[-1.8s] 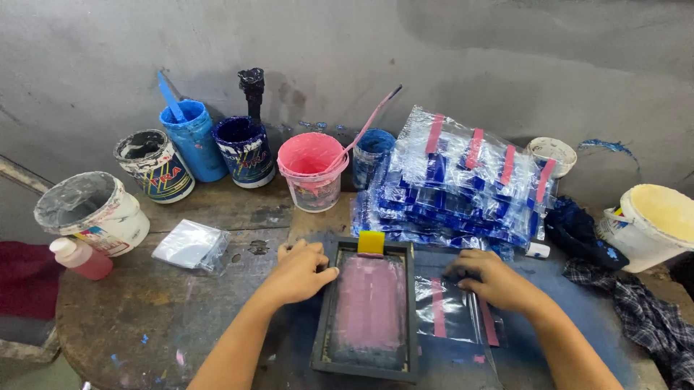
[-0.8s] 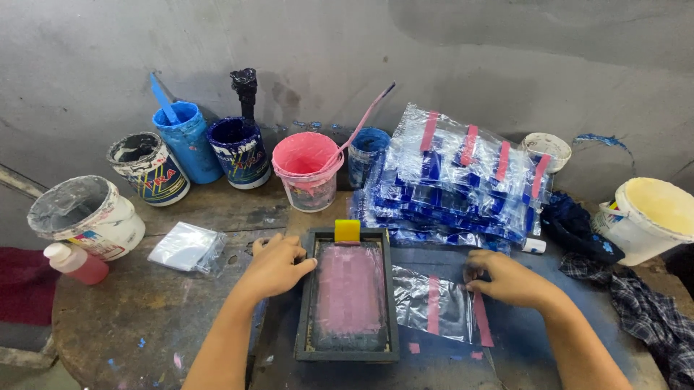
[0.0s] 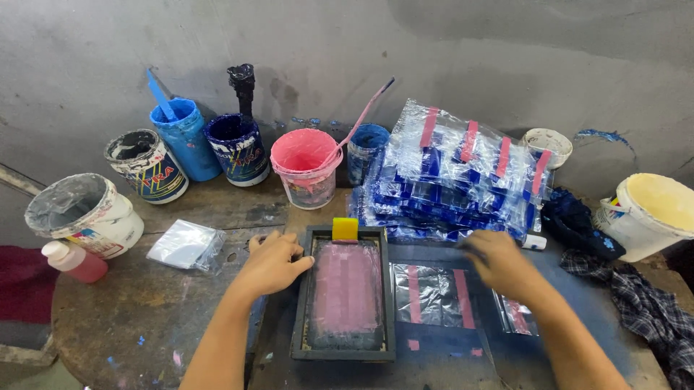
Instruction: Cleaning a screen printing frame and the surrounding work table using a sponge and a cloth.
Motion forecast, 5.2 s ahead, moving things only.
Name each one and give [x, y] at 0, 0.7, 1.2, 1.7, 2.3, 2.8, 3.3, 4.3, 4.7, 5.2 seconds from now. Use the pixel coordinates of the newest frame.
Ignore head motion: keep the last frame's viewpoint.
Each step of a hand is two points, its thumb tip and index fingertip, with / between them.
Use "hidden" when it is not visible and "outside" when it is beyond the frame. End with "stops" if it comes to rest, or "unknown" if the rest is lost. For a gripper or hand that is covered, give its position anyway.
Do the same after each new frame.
dark wooden screen printing frame: [345, 290] [344, 289] [353, 290] [354, 294] [380, 306] [380, 305] [378, 301] [376, 303] [375, 304] [374, 308]
clear plastic bag with pink stripes: [432, 295] [431, 306] [429, 305] [428, 304] [439, 306] [434, 306] [431, 307] [426, 306] [424, 307] [402, 319]
left hand: [312, 256]/[291, 273] [310, 255]/[286, 273] [313, 259]/[292, 276] [315, 260]/[293, 278] [341, 270]/[318, 290] [343, 269]/[325, 288] [342, 265]/[325, 284] [344, 270]/[321, 279] [337, 311]/[337, 244] [337, 334]/[342, 247]
right hand: [469, 257]/[456, 251] [447, 265]/[429, 260] [431, 281]/[423, 274] [431, 289]/[423, 268] [432, 279]/[423, 269] [430, 279]/[423, 270] [428, 278]/[422, 266] [433, 273]/[425, 264] [440, 267]/[431, 260] [428, 253]/[416, 246]

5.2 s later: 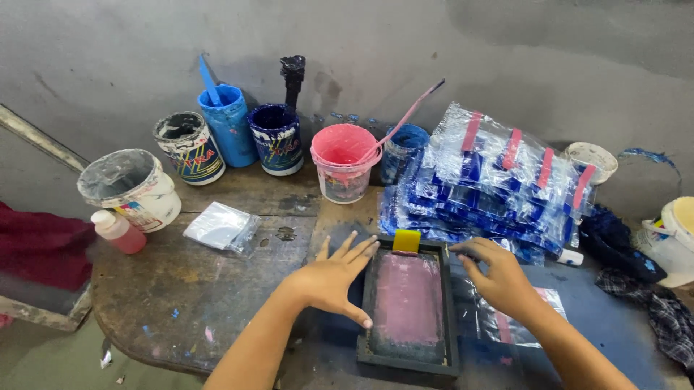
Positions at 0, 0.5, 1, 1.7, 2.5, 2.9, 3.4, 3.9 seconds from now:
small yellow squeegee: [407, 241] [404, 242] [402, 291] [416, 254] [411, 263] [398, 290] [399, 281] [385, 315]
right hand: [462, 258]/[449, 250] [409, 239]/[404, 234] [407, 310]/[402, 294] [425, 259]/[419, 258] [424, 271]/[411, 260] [427, 299]/[399, 285] [422, 289]/[397, 280] [411, 321]/[382, 308]

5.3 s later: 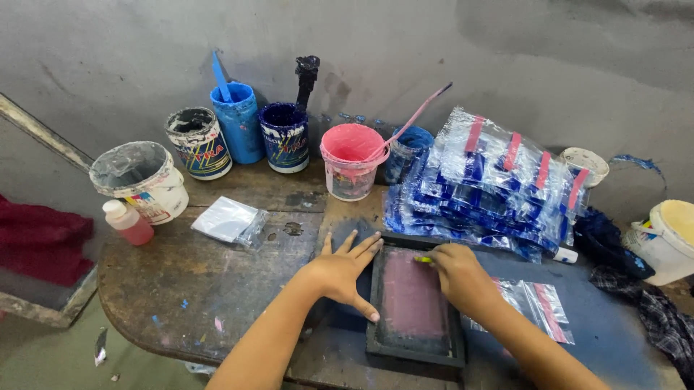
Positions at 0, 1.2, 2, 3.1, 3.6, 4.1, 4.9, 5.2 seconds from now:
small yellow squeegee: [425, 260] [404, 283] [423, 254] [405, 263] [409, 321] [394, 255] [415, 251] [408, 295]
right hand: [438, 265]/[426, 257] [407, 298]/[402, 284] [431, 259]/[423, 255] [420, 269]/[408, 264] [430, 327]/[408, 315] [410, 260]/[394, 253] [428, 255]/[415, 249] [435, 305]/[408, 289]

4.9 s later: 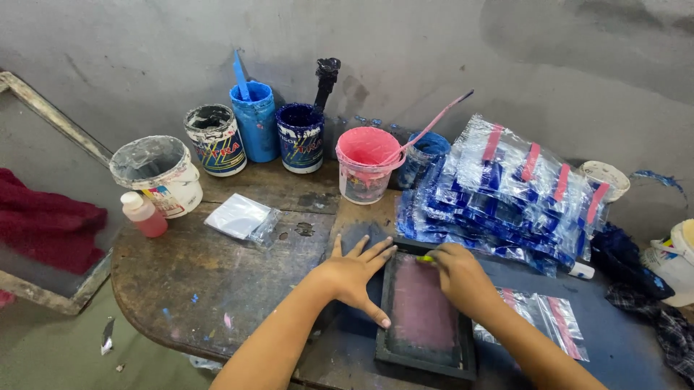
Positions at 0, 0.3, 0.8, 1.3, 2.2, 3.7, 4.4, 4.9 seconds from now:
small yellow squeegee: [426, 259] [417, 303] [437, 270] [434, 302] [418, 283] [429, 296] [407, 313] [408, 265]
left hand: [387, 329]/[395, 246] [387, 328]/[395, 247] [388, 329]/[395, 246] [389, 328]/[395, 247] [388, 329]/[395, 247] [387, 319]/[395, 238] [388, 307]/[391, 236] [386, 309]/[398, 237]
right hand: [439, 264]/[426, 257] [444, 315]/[417, 297] [453, 282]/[439, 272] [449, 311]/[432, 301] [422, 300]/[413, 285] [453, 305]/[429, 297] [432, 321]/[407, 308] [420, 272]/[407, 263]

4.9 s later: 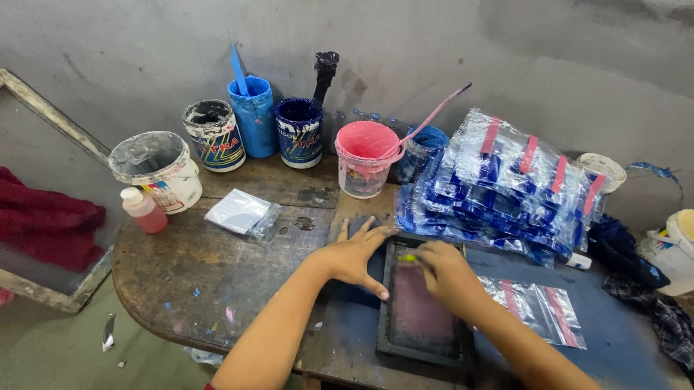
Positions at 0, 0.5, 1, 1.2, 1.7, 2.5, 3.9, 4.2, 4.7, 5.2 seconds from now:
small yellow squeegee: [409, 258] [399, 318] [425, 255] [423, 280] [430, 316] [437, 335] [431, 241] stops
left hand: [387, 301]/[398, 230] [387, 299]/[394, 231] [398, 302]/[393, 236] [388, 299]/[397, 232] [389, 301]/[397, 231] [390, 300]/[397, 232] [406, 283]/[392, 234] [398, 267]/[372, 266] [394, 264]/[370, 271] [394, 261]/[373, 270]
right hand: [421, 265]/[408, 256] [416, 325]/[394, 313] [433, 258]/[426, 254] [445, 292]/[423, 278] [461, 324]/[432, 314] [453, 348]/[434, 330] [505, 242]/[503, 237] [545, 276]/[548, 274] [524, 287]/[531, 281] [524, 290]/[531, 283]

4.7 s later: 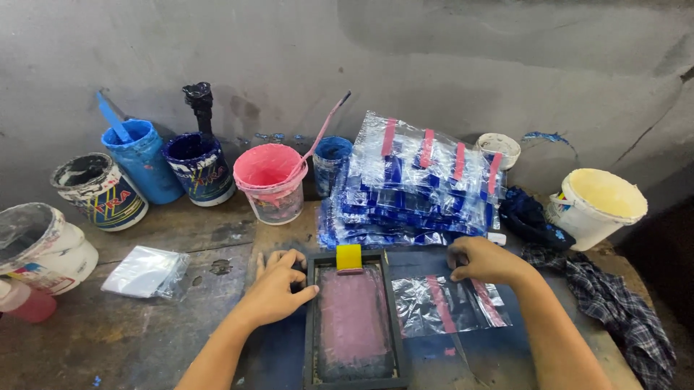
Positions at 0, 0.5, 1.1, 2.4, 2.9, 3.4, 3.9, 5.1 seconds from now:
dark wooden screen printing frame: [354, 319] [354, 315] [300, 312] [235, 294] [232, 294] [217, 294] stops
clear plastic bag with pink stripes: [427, 305] [425, 306] [419, 309] [418, 306] [418, 306] [418, 306] [417, 309] [445, 198]
left hand: [319, 289]/[294, 304] [317, 286]/[299, 301] [275, 278]/[260, 289] [203, 267]/[190, 270] [201, 269]/[184, 276] [312, 283]/[309, 280] [330, 287]/[324, 286] [350, 169]/[360, 170]
right hand: [452, 278]/[456, 271] [453, 280]/[457, 272] [453, 272]/[452, 269] [286, 350]/[267, 338] [298, 346]/[269, 331] [479, 260]/[476, 252] [487, 273]/[485, 265] [537, 188]/[534, 186]

